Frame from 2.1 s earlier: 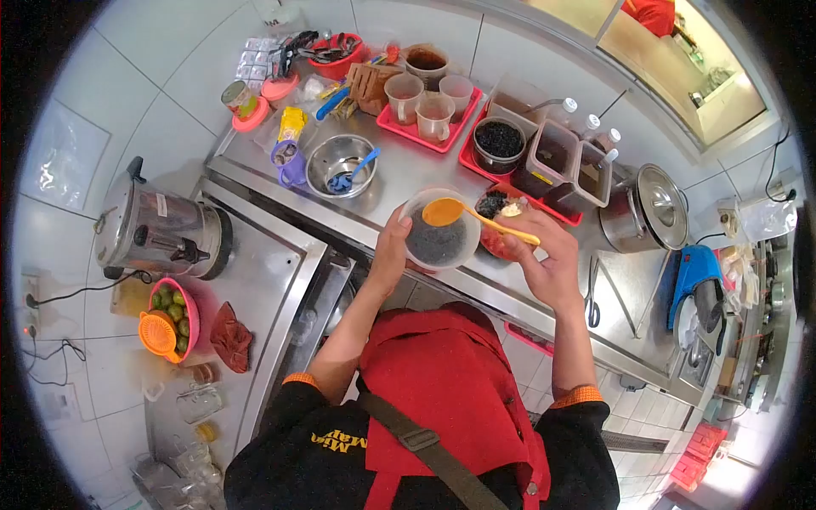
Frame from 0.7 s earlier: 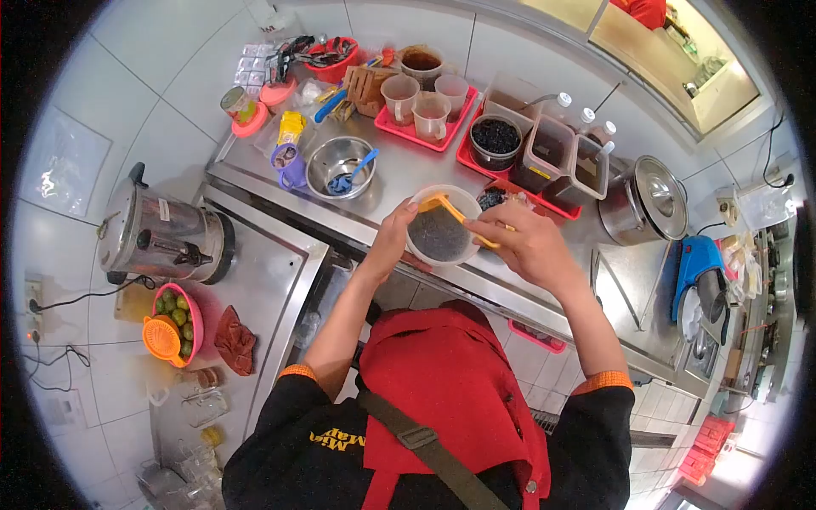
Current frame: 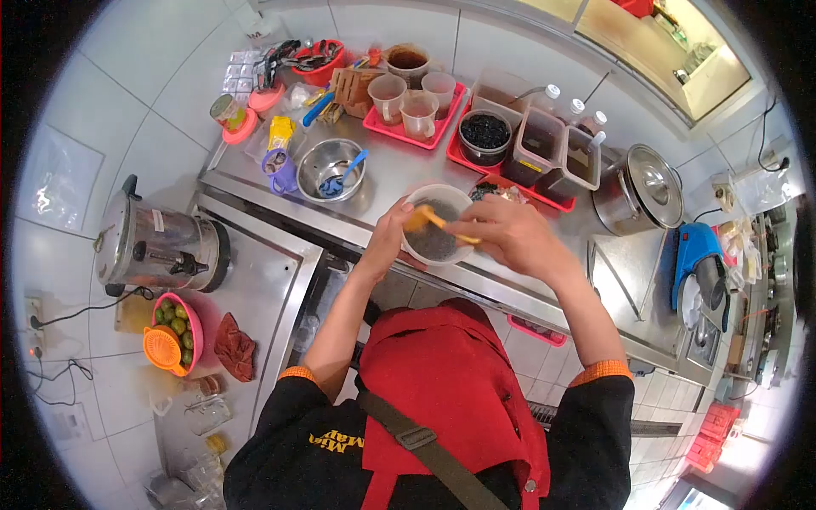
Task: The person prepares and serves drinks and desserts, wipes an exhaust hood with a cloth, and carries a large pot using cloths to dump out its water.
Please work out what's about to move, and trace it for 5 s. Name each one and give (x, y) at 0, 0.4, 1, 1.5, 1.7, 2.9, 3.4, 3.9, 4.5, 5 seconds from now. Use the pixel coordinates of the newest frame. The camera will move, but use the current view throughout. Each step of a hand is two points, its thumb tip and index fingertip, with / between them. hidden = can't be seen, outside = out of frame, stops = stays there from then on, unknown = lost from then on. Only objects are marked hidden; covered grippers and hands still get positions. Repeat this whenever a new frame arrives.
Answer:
translucent plastic tub of basil seeds: (437, 226) (438, 225) (442, 221) (442, 220) (438, 216) (440, 205) (460, 202) (475, 198) (422, 198) (417, 206)
small orange plastic ladle: (436, 221) (440, 221) (444, 226) (458, 228) (466, 198) (479, 186) (487, 212) (512, 193) (532, 203) (537, 201)
left hand: (408, 204)/(423, 196) (409, 203)/(424, 195) (413, 201)/(425, 190) (412, 202)/(426, 188) (405, 202)/(416, 185) (403, 198)/(412, 187) (430, 197)/(432, 173) (445, 185)/(454, 180) (389, 193)/(406, 186) (384, 202)/(406, 197)
right hand: (475, 245)/(462, 229) (465, 234)/(460, 221) (469, 241)/(466, 228) (478, 239)/(473, 224) (488, 228)/(485, 208) (512, 222)/(513, 207) (507, 224)/(506, 216) (554, 179)/(543, 181) (556, 205)/(550, 206) (546, 221)/(548, 212)

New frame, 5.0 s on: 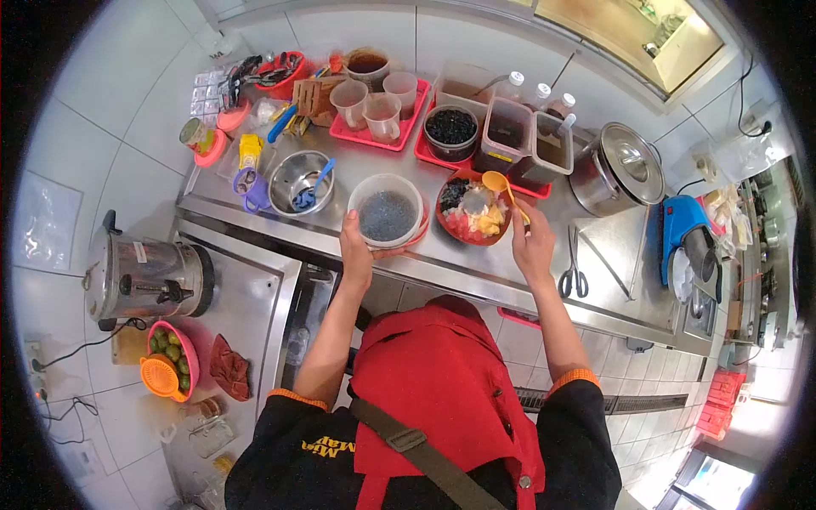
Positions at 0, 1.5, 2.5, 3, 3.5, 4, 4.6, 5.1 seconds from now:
translucent plastic tub of basil seeds: (385, 212) (326, 260) (241, 315) stops
small orange plastic ladle: (507, 193) (332, 268) (243, 306) stops
red and black bowl of shaved ice dessert: (474, 210) (474, 210) (604, 90) (619, 22) (586, 16) stops
long metal spoon: hidden hidden hidden hidden hidden hidden (428, 40) (640, 26)
left hand: (350, 212)/(374, 204) (294, 271)/(312, 251) (231, 330)/(226, 332) (220, 110)/(217, 103) (275, 57)/(272, 57) (270, 29)/(269, 27) (368, 13)/(367, 2) (259, 127)/(252, 111)
right hand: (518, 212)/(519, 203) (508, 240)/(521, 230) (640, 127)/(626, 114) (637, 34)/(632, 34) (595, 14)/(595, 11) (590, 38)/(597, 41) (463, 63)/(459, 53) (649, 44)/(647, 45)

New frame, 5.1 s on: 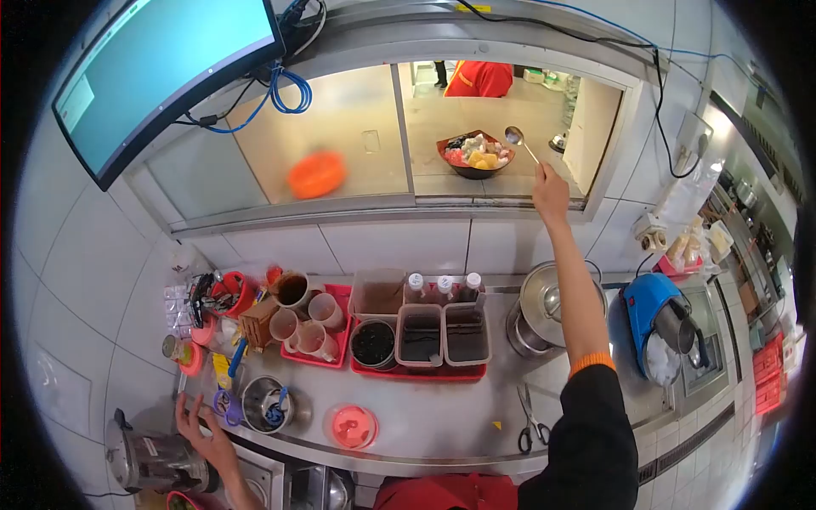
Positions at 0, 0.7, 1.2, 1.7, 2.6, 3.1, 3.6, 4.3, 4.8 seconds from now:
long metal spoon: (524, 145) (517, 128) (346, 212) (242, 282) hidden hidden hidden hidden hidden
long metal spoon: hidden hidden hidden hidden hidden (185, 255) (469, 148) (488, 135) (493, 145)
left hand: (206, 412)/(198, 399) (186, 429)/(182, 419) (175, 390)/(172, 379) (195, 314)/(195, 309) (224, 271)/(224, 270) (179, 235)/(179, 234) (119, 258)/(119, 245) (51, 201)/(40, 183) unknown
right hand: (539, 164)/(540, 163) (543, 163)/(528, 156) (412, 263)/(394, 264) (255, 286)/(262, 285) (300, 281)/(303, 281) (237, 267)/(243, 257) (501, 177)/(510, 170) (511, 134)/(509, 133) (513, 131)/(523, 116)

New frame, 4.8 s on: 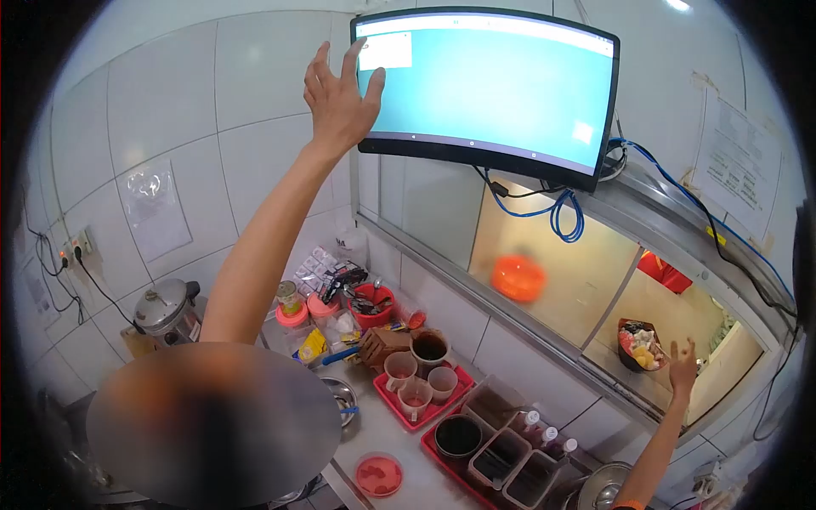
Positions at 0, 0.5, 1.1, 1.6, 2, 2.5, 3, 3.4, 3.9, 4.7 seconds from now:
left hand: (380, 76)/(364, 44) (337, 92)/(306, 58) outside outside outside unknown
right hand: (677, 345)/(690, 335) (696, 492)/(716, 478) outside outside unknown

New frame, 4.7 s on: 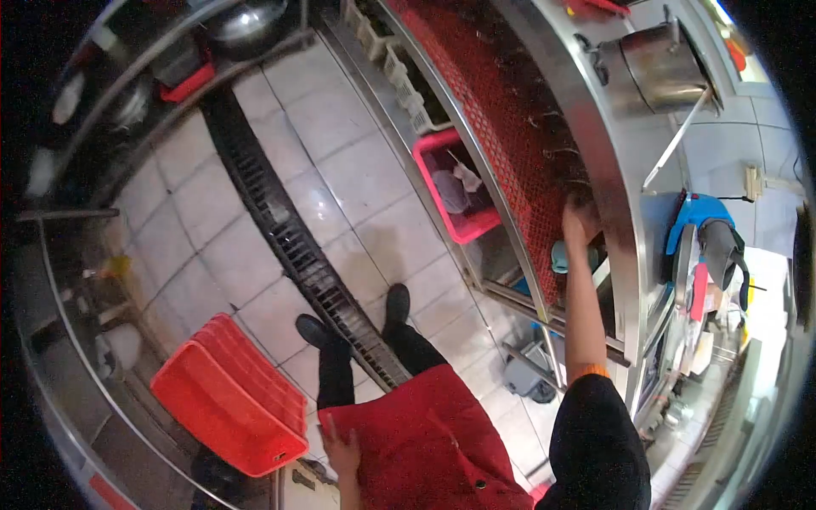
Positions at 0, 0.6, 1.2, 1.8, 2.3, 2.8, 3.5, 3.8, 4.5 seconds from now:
clear glass mug: hidden hidden (550, 321) (695, 438) (699, 436) (692, 423) (700, 397) (690, 380) (696, 378)
metal ice scoop: hidden hidden (652, 357) (652, 357) (649, 366) (640, 343) (652, 368) (687, 394) (700, 398)
left hand: (356, 432)/(327, 415) (342, 435)/(317, 418) (361, 428)/(375, 412) (671, 458)/(713, 423) (711, 432)/(733, 427) (703, 419)/(720, 411) (713, 372)/(724, 358) (701, 364)/(711, 352) (708, 363)/(718, 353)
right hand: (567, 195)/(583, 192) (571, 187)/(584, 188) (546, 361)/(610, 340) (659, 421)/(673, 420) (647, 376)/(650, 374) (634, 352)/(639, 344) (648, 374)/(649, 364) (681, 398)/(680, 388) (692, 399)/(691, 391)

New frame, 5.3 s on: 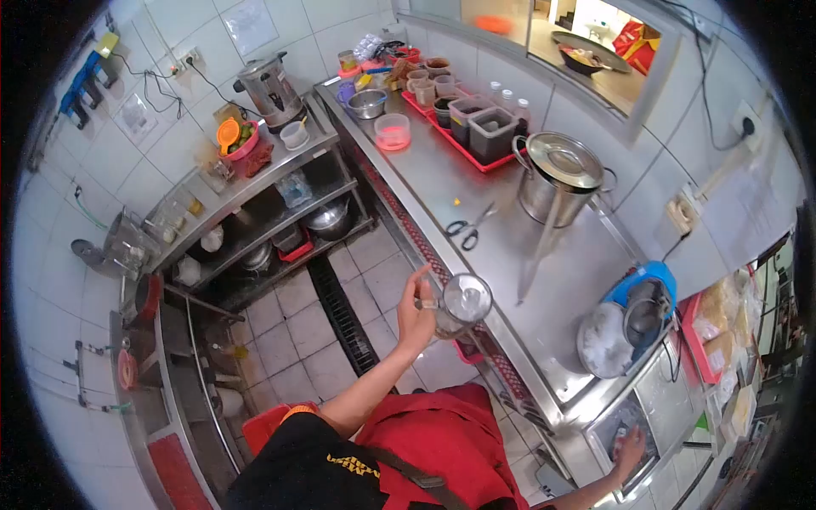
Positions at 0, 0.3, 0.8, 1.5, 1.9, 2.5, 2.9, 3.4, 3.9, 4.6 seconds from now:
clear glass mug: (462, 303) (418, 200) (425, 141) (433, 145) stops
metal ice scoop: (622, 440) (602, 402) hidden hidden hidden hidden hidden hidden hidden hidden
purple plastic cup with metal strainer: (345, 93) (345, 93) (345, 93) (345, 93) (347, 91) (331, 77) (370, 93) (428, 125) (447, 127) (449, 123)
left hand: (429, 281)/(427, 265) (392, 189)/(392, 186) (407, 134)/(406, 137) (334, 94)/(341, 81) (340, 97)/(347, 82) (332, 82)/(333, 70) (372, 98)/(368, 82) (421, 130)/(419, 104) (396, 132)/(398, 118) (413, 137)/(417, 134)
right hand: (633, 426)/(638, 429) (537, 303)/(543, 293) (420, 150)/(422, 147) (330, 98)/(341, 99) (334, 89)/(344, 95) (339, 61)/(346, 61) (377, 81)/(382, 83) (437, 111)/(443, 118) (452, 114)/(457, 114) (445, 117)/(453, 108)

